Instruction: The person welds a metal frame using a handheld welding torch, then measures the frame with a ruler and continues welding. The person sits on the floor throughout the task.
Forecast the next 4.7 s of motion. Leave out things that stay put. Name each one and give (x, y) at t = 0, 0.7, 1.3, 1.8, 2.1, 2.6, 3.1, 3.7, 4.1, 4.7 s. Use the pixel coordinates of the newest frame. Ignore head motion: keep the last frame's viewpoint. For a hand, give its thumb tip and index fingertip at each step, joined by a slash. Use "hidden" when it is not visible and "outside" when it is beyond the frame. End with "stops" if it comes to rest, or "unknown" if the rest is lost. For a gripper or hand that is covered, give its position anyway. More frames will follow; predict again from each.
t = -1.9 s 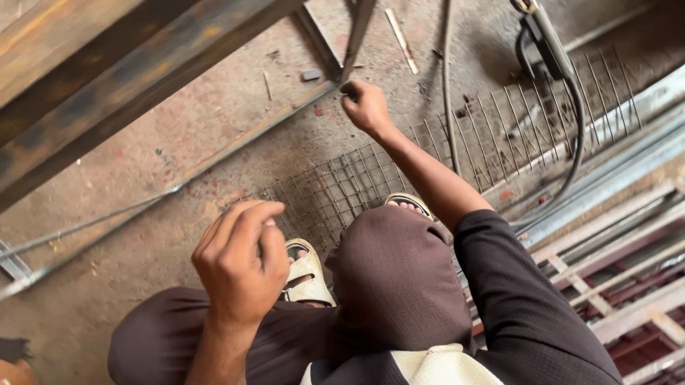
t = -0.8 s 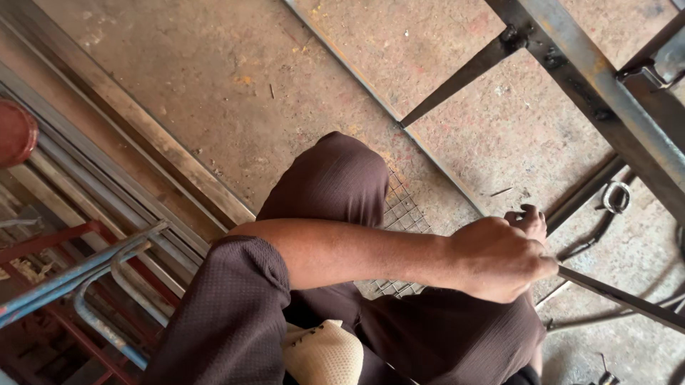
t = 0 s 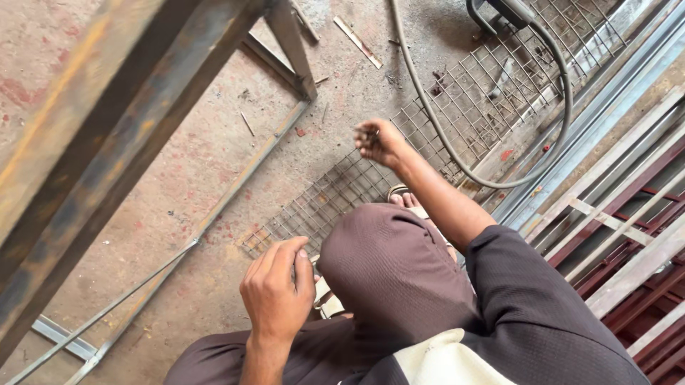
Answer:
rusty white metal ruler strip: (356, 42) (334, 42) (327, 165) (302, 152) (307, 149) (304, 147) (191, 276) (142, 313) (127, 313) (117, 316)
small gray metal block: (369, 136) (333, 83) (333, 83) (344, 77) (349, 78) (347, 76) (269, 127) outside outside (2, 300)
left hand: (301, 252)/(304, 240) (289, 179)/(287, 173) (325, 168)/(303, 150) (298, 174)/(297, 176) (302, 172)/(303, 176) (299, 172)/(300, 172) (215, 313)/(187, 293) (172, 344)/(151, 329) (161, 341)/(147, 339) (151, 344)/(145, 345)
right hand: (363, 122)/(359, 127) (346, 62)/(347, 52) (345, 158)/(343, 159) (348, 86)/(350, 71) (348, 85)/(350, 77) (348, 82)/(345, 67) (266, 159)/(252, 132) outside (25, 297)/outside (48, 301)/outside

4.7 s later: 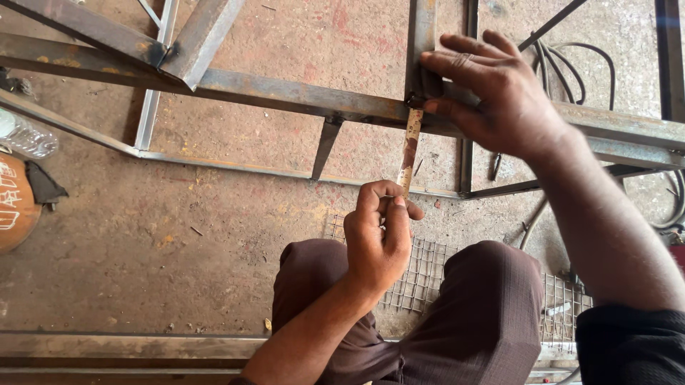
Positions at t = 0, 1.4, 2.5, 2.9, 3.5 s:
small gray metal block: (430, 81) (424, 97) (423, 95) (427, 98) (411, 91)
left hand: (398, 198)/(401, 195) (404, 206)/(407, 198) (404, 207)/(407, 201) (405, 209)/(409, 204) (388, 213)/(393, 204)
right hand: (426, 110)/(423, 57) (419, 136)/(417, 85) (415, 128)/(428, 67) (423, 134)/(436, 60) (644, 227)/(645, 214)

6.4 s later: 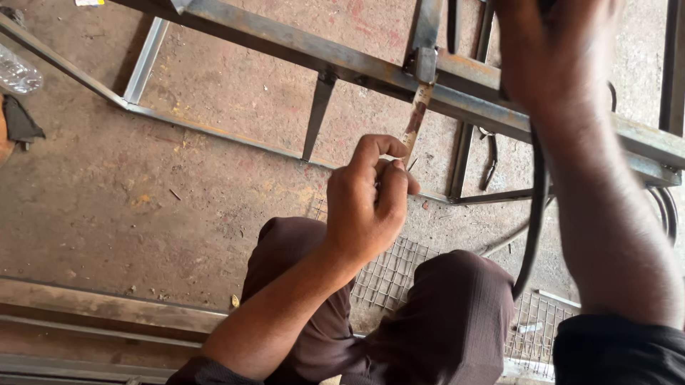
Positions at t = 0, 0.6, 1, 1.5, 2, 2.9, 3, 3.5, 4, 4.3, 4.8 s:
rusty white metal ruler strip: (411, 134) (411, 134) (387, 105) (425, 65) (430, 74) (381, 101) (404, 97) (400, 112) (388, 112) (416, 123) (381, 53)
black welding electrode holder with cable: (548, 11) (520, 14) (526, 18) (521, 16) (522, 17) (529, 13) (531, 13) (538, 18) (525, 22) (522, 19) (527, 23)
left hand: (396, 162)/(404, 151) (396, 165)/(403, 159) (378, 157)/(384, 122) (424, 122)/(418, 80) (435, 119)/(418, 71) (389, 154)/(396, 129) (391, 158)/(403, 157) (384, 169)/(397, 190) (378, 165)/(385, 177) (405, 168)/(407, 181) (396, 111)/(399, 107)
right hand: outside/(532, 2) (490, 11)/(515, 10) (498, 10)/(511, 19) outside/(511, 19) outside/(512, 25) (510, 16)/outside (503, 5)/outside (515, 30)/outside (498, 23)/(539, 7) (500, 19)/(538, 5) (501, 13)/(524, 21)

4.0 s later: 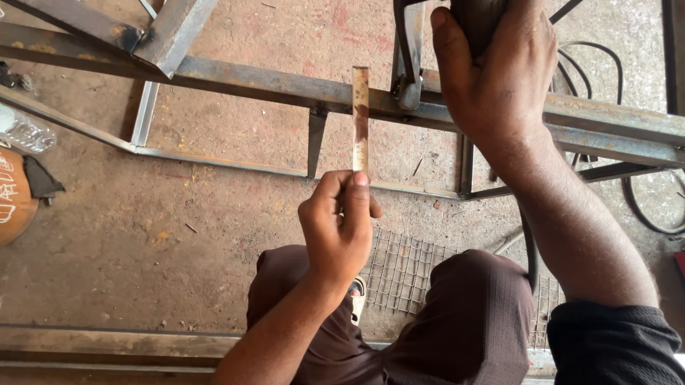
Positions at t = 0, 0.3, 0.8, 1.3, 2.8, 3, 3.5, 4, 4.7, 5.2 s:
rusty white metal ruler strip: (361, 128) (393, 134) (343, 73) (393, 49) (443, 117) (457, 102) (461, 112) (452, 112) (373, 130) (387, 159)
black welding electrode holder with cable: (478, 21) (474, 20) (481, 22) (483, 23) (489, 26) (493, 29) (492, 33) (496, 36) (483, 26) (485, 31)
left hand: (360, 182)/(369, 193) (389, 180)/(394, 192) (368, 127)/(370, 123) (392, 88)/(384, 93) (426, 133)/(388, 133) (450, 131)/(401, 109) (437, 119)/(405, 115) (432, 125)/(397, 123) (361, 158)/(373, 162) (379, 176)/(391, 156)
right hand: (453, 26)/(491, 4) (454, 22)/(489, 2) (454, 15)/(480, 19) (459, 18)/(484, 16) (465, 31)/(493, 17) (464, 24)/(492, 19) (459, 22)/(480, 40) (466, 27)/(486, 37) (462, 29)/(495, 12) (463, 25)/(487, 21)

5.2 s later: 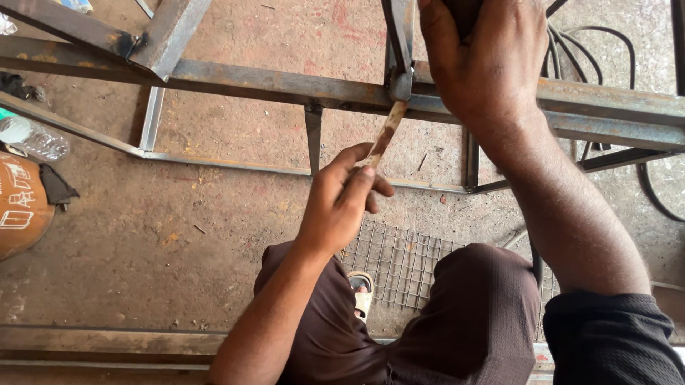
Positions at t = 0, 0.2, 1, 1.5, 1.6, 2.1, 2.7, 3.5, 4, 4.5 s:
black welding electrode holder with cable: (463, 15) (468, 16) (462, 19) (459, 22) (459, 23) (458, 22) (513, 52) (526, 165) (497, 174) (510, 174)
left hand: (370, 167)/(383, 147) (382, 163)/(399, 139) (379, 156)/(396, 136) (379, 153)/(397, 133) (379, 154)/(398, 134) (377, 152)/(400, 138) (375, 153)/(397, 147) (372, 150)/(393, 142) stops
right hand: (440, 11)/(465, 5) (437, 0)/(463, 8) (441, 2)/(459, 21) (444, 8)/(459, 25) (443, 8)/(458, 28) (436, 10)/(456, 29) outside/(516, 19) (529, 209)/(534, 157) (494, 218)/(521, 162) (511, 216)/(525, 163)

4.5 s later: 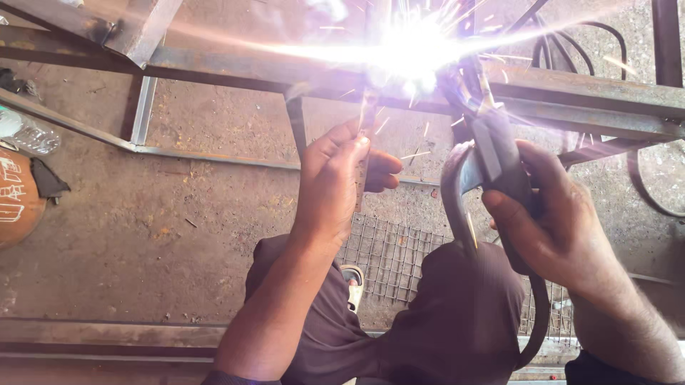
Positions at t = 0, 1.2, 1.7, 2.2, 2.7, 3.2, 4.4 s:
rusty white metal ruler strip: (363, 144) (366, 143) (367, 148) (366, 146) (366, 144) (367, 154) (349, 134)
black welding electrode holder with cable: (498, 160) (483, 161) (481, 164) (488, 165) (489, 156) (485, 163) outside
left hand: (360, 138)/(384, 127) (362, 139)/(385, 120) (365, 138)/(388, 132) (364, 139)/(385, 127) (362, 141)/(384, 123) (369, 134)/(387, 128) (346, 137)/(362, 119)
right hand: (498, 203)/(512, 150) (478, 197)/(493, 150) (477, 204)/(487, 151) (482, 196)/(489, 150) (486, 197)/(497, 146) (477, 200)/(484, 150) outside

